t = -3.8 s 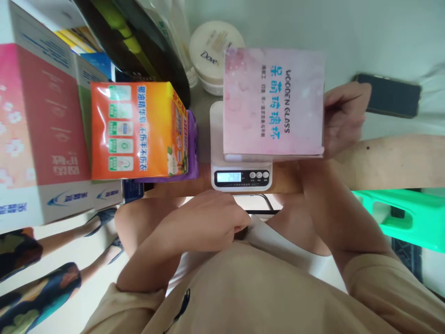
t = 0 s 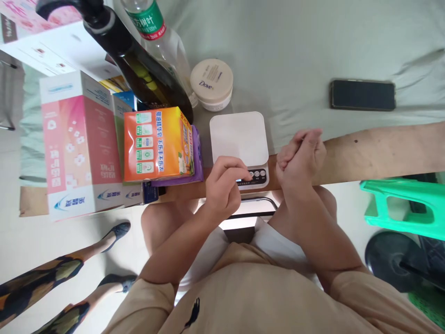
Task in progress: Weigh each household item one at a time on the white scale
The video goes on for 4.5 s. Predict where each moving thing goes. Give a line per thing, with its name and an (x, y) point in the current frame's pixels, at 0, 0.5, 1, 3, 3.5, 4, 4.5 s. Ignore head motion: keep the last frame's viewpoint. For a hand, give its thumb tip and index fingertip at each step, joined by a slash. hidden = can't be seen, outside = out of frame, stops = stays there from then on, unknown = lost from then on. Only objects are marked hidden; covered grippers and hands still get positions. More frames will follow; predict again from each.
orange soap pack: (158, 145) (158, 145) (158, 145) (260, 130) (251, 128) (246, 128) (246, 128)
left hand: (235, 171)/(249, 182) (163, 186)/(172, 207) (153, 193)/(147, 148) (276, 213)/(287, 147) (239, 182)/(259, 135) (189, 153)/(199, 149) (199, 158)/(215, 163)
right hand: (325, 125)/(289, 144) (284, 125)/(279, 122) (176, 169)/(167, 150) (291, 169)/(264, 136) (290, 167)/(265, 127) (292, 135)/(280, 128) (287, 133)/(277, 129)

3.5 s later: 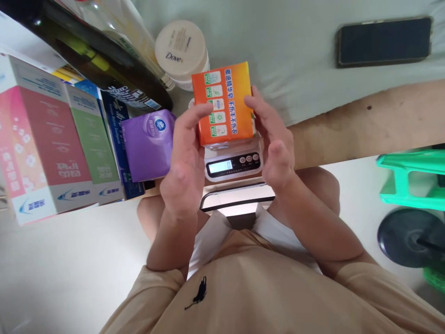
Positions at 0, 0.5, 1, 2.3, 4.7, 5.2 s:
orange soap pack: (223, 105) (219, 106) (219, 106) (221, 105) hidden outside
left hand: (178, 176)/(219, 111) (129, 144)/(138, 138) (140, 149)/(172, 153) (193, 152)/(197, 114) (318, 220)/(345, 227) (311, 203)/(331, 211)
right hand: (271, 149)/(238, 101) (273, 108)/(260, 101) (269, 106)/(258, 103) (249, 109)/(246, 104) unknown

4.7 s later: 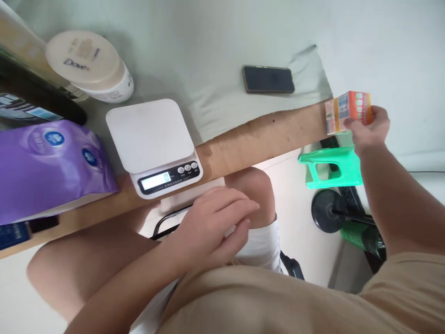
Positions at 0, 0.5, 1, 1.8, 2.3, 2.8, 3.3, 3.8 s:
purple tissue pack: (52, 169) (52, 169) (52, 169) (81, 161) (81, 159) (85, 115) (116, 124) (116, 124)
left hand: (242, 214)/(259, 215) (240, 202)/(254, 204) (219, 194)/(235, 195) (45, 174)/(33, 152) (52, 179)/(69, 149) unknown

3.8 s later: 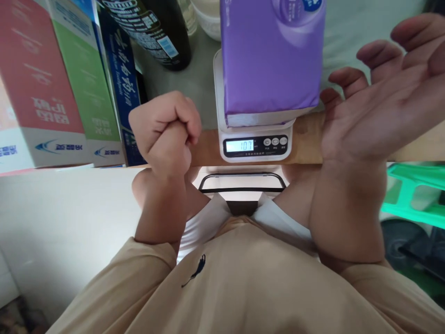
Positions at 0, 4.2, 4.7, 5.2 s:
pink toothpaste box: (36, 83) (36, 83) hidden (296, 80)
right hand: outside/(403, 36) outside/(3, 102) unknown

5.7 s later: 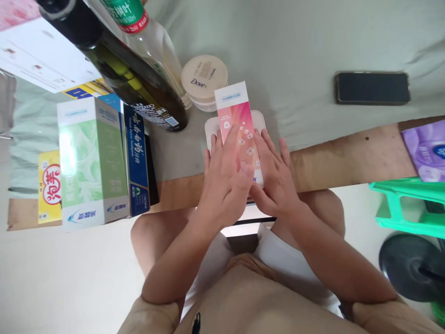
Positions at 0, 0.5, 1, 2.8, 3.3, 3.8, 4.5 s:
pink toothpaste box: (238, 135) (244, 138) (244, 138) (244, 138) (242, 134) (393, 176) outside
left hand: (247, 169)/(241, 126) (187, 173)/(182, 157) (199, 174)/(208, 186) (225, 244)/(232, 217) unknown
right hand: (247, 183)/(253, 135) (308, 163)/(289, 133) (297, 154)/(278, 133) (298, 236)/(287, 214) (240, 187)/(237, 161) (388, 213)/(368, 198) outside

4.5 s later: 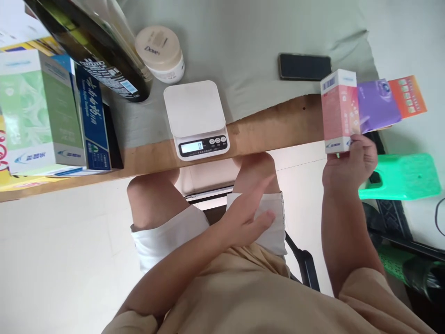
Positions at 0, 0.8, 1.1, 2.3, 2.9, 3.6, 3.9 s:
pink toothpaste box: (340, 111) (333, 117) (331, 118) (323, 118) stops
green toothpaste box: (38, 113) (38, 113) (38, 113) (38, 113) (44, 118) (173, 117) (199, 111)
left hand: (282, 213)/(276, 177) (274, 217)/(277, 201) (234, 202)/(249, 198) (36, 224)/(74, 209) (7, 176)/outside (173, 170)/(176, 138) (192, 157)/(199, 128)

